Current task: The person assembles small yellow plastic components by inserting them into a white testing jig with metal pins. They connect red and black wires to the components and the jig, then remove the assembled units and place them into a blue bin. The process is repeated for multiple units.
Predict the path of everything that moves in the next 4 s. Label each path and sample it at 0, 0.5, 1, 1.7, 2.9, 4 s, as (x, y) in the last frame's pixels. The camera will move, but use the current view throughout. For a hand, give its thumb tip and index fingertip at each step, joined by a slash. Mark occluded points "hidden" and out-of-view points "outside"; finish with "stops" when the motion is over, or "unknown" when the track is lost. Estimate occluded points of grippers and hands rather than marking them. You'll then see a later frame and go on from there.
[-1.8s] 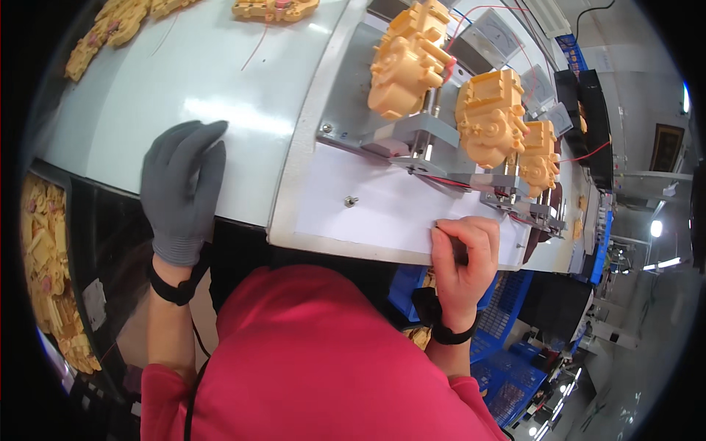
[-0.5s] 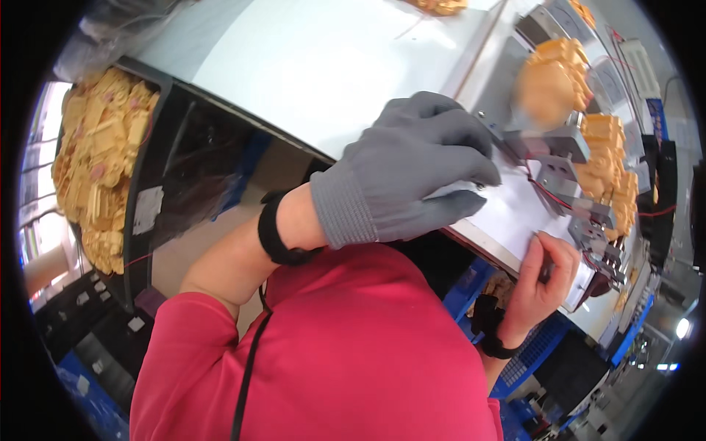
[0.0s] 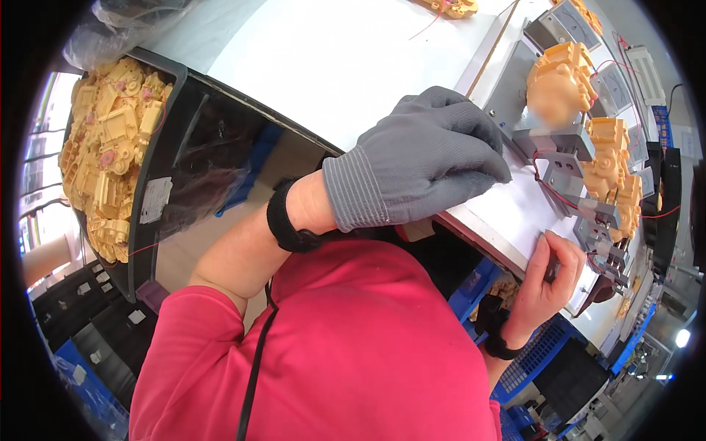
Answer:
left hand: (483, 186)/(496, 176) (466, 182)/(488, 174) (456, 189)/(477, 179) (456, 182)/(473, 171) stops
right hand: (541, 240)/(548, 236) (529, 241)/(542, 235) (524, 240)/(539, 236) (523, 239)/(538, 233) (522, 241)/(536, 235) (560, 267)/(566, 261)

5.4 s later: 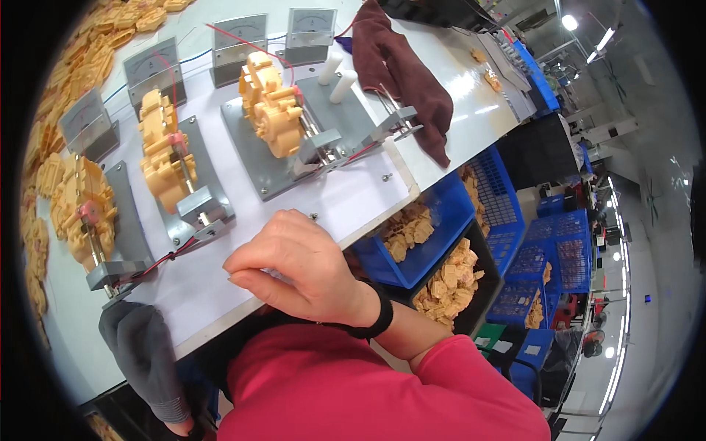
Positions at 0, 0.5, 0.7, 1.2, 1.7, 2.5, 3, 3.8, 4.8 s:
left hand: (155, 327)/(148, 317) (156, 326)/(148, 316) (152, 318)/(146, 310) (135, 299)/(132, 287) (139, 305)/(133, 291) (170, 304)/(158, 297) (169, 301)/(157, 295) (162, 289)/(150, 279) unknown
right hand: (237, 273)/(235, 265) (227, 276)/(226, 270) (225, 265)/(223, 261) (211, 254)/(221, 250) (203, 256)/(213, 252) (234, 247)/(232, 243) (243, 238)/(237, 236) (165, 274)/(144, 221) (153, 284)/(134, 249)

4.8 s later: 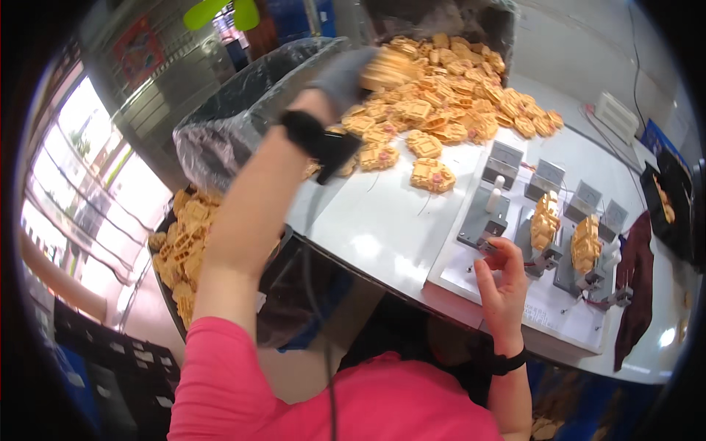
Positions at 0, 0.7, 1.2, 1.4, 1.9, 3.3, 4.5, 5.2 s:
left hand: (364, 53)/(376, 61) (422, 153)/(423, 141) (465, 279)/(454, 220) (459, 285)/(454, 224) (449, 284)/(448, 225) (468, 290)/(460, 227) (447, 285)/(444, 228) (444, 261)/(437, 200)
right hand: (472, 265)/(486, 243) (464, 274)/(491, 237) (515, 297)/(518, 293) (516, 297)/(519, 293) (514, 298)/(518, 293) (516, 311)/(521, 299) (525, 297)/(548, 277) (523, 294)/(552, 264)

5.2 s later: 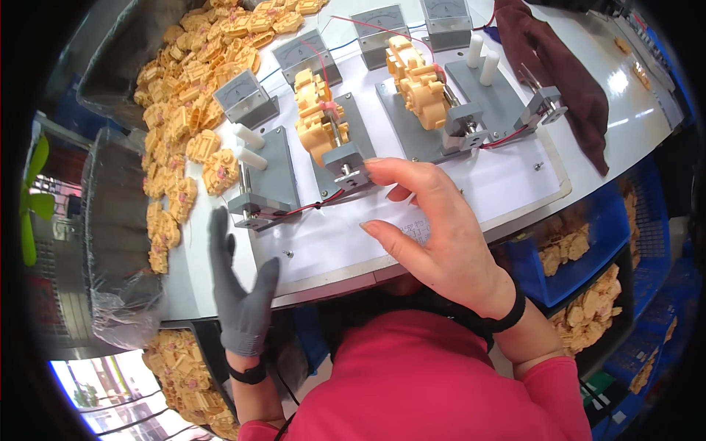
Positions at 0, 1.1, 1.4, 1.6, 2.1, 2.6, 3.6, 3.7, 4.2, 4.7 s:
yellow plastic gearbox: (318, 116) (318, 116) (319, 114) (317, 115) (69, 198) hidden hidden hidden hidden hidden
left hand: (271, 261)/(216, 212) (330, 100)/(305, 79) (342, 110)/(316, 81) (337, 112)/(311, 84) (76, 208)/(68, 196) (76, 254)/(76, 238) (267, 252)/(251, 225) (266, 252)/(249, 225) stops
right hand: (377, 228)/(377, 166) (340, 232)/(336, 173) (339, 237)/(343, 209) (342, 235)/(340, 184) (359, 230)/(347, 172) (386, 221)/(379, 164) (468, 196)/(467, 185) (466, 198)/(466, 186) (465, 198)/(467, 190) (475, 191)/(492, 145)

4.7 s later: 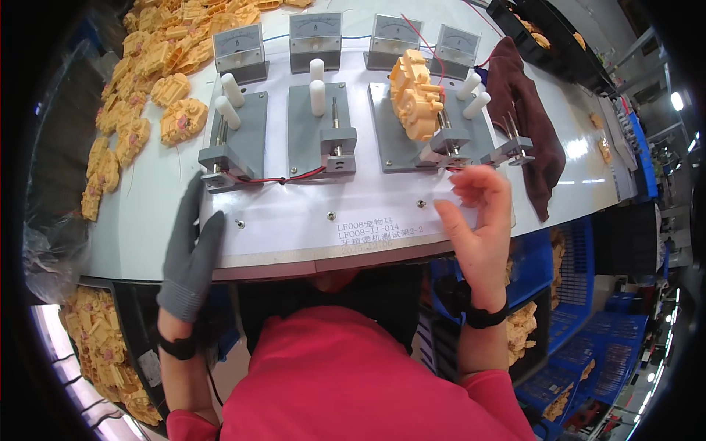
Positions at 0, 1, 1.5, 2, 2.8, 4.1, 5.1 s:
yellow plastic gearbox: (416, 95) (432, 124) (468, 77) hidden hidden hidden hidden
yellow plastic gearbox: (183, 121) (183, 121) (183, 121) (183, 121) (169, 121) (176, 126) (204, 78)
left hand: (209, 219)/(197, 179) (426, 118)/(446, 100) (466, 84)/(463, 52) unknown
right hand: (434, 205)/(461, 169) (450, 195)/(463, 172) (457, 188)/(467, 163) (452, 191)/(466, 164) (471, 198)/(495, 167) (241, 228)/(238, 190) (232, 232)/(228, 191)

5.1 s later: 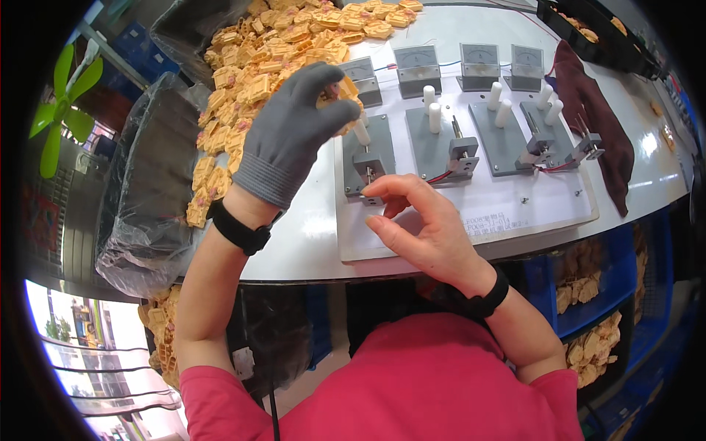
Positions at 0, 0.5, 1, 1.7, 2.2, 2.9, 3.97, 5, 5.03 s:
yellow plastic gearbox: (341, 101) (363, 139) (357, 128) (357, 128) (357, 128) (357, 128) (357, 128) hidden hidden
yellow plastic gearbox: (277, 116) (277, 116) (289, 114) (310, 155) (309, 161) (281, 189) (303, 242) (363, 163) (365, 161)
left hand: (327, 120)/(349, 109) (337, 151)/(380, 106) (301, 133)/(293, 105) (309, 180)/(312, 145) (315, 189)/(310, 154) (282, 203)/(271, 180) (290, 271)/(298, 220) (349, 204)/(361, 164) (355, 205)/(363, 159)
right hand: (374, 226)/(370, 192) (376, 221)/(378, 179) (392, 209)/(399, 187) (383, 218)/(385, 215) (387, 225)/(387, 222) (407, 255)/(397, 220) (427, 118)/(418, 80) (467, 199)/(476, 153) (468, 199)/(478, 152)

